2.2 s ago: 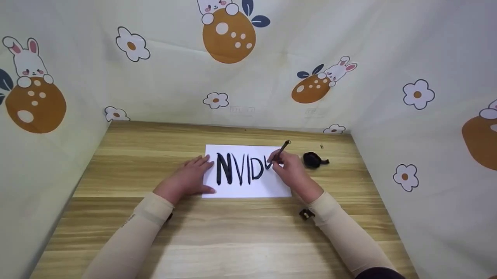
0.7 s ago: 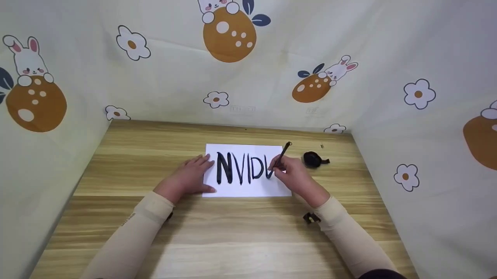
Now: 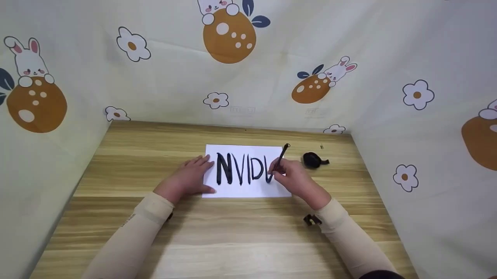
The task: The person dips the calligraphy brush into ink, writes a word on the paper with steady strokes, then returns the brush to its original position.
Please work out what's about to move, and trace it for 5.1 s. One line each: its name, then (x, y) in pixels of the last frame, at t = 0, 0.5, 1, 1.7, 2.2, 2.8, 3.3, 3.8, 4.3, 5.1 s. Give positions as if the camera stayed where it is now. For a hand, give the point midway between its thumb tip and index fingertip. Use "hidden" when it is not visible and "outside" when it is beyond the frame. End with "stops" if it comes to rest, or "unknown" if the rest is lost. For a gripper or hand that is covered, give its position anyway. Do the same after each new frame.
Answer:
dark calligraphy brush: (278, 162) (278, 162) (288, 155) (293, 150) (292, 151) (289, 155) (289, 157) (288, 160) (286, 162) (300, 149)
right hand: (269, 175) (269, 175) (276, 164) (280, 154) (279, 155) (278, 160) (276, 164) (275, 169) (275, 171) (284, 156)

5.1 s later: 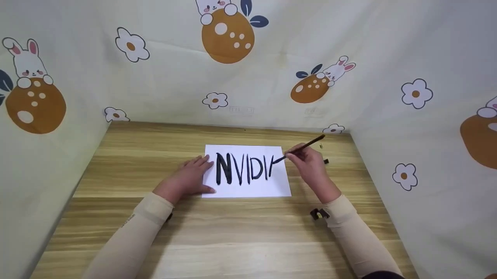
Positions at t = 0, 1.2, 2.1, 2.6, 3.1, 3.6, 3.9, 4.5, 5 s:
right hand: (283, 156) (285, 153) (288, 161) (289, 165) (290, 165) (292, 160) (290, 157) (287, 159) (287, 160)

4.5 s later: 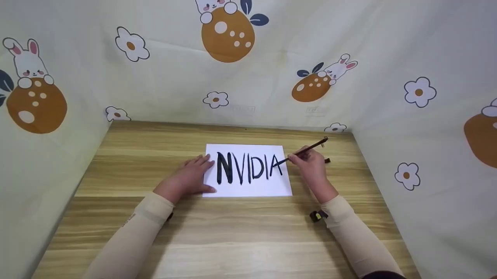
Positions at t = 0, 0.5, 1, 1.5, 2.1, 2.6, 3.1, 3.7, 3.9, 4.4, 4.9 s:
dark calligraphy brush: (301, 152) (301, 153) (302, 152) (304, 152) (311, 150) (312, 144) (316, 153) (330, 156) (331, 156) (329, 154) (326, 155)
right hand: (288, 158) (288, 159) (290, 159) (292, 159) (299, 156) (301, 151) (309, 154) (325, 154) stops

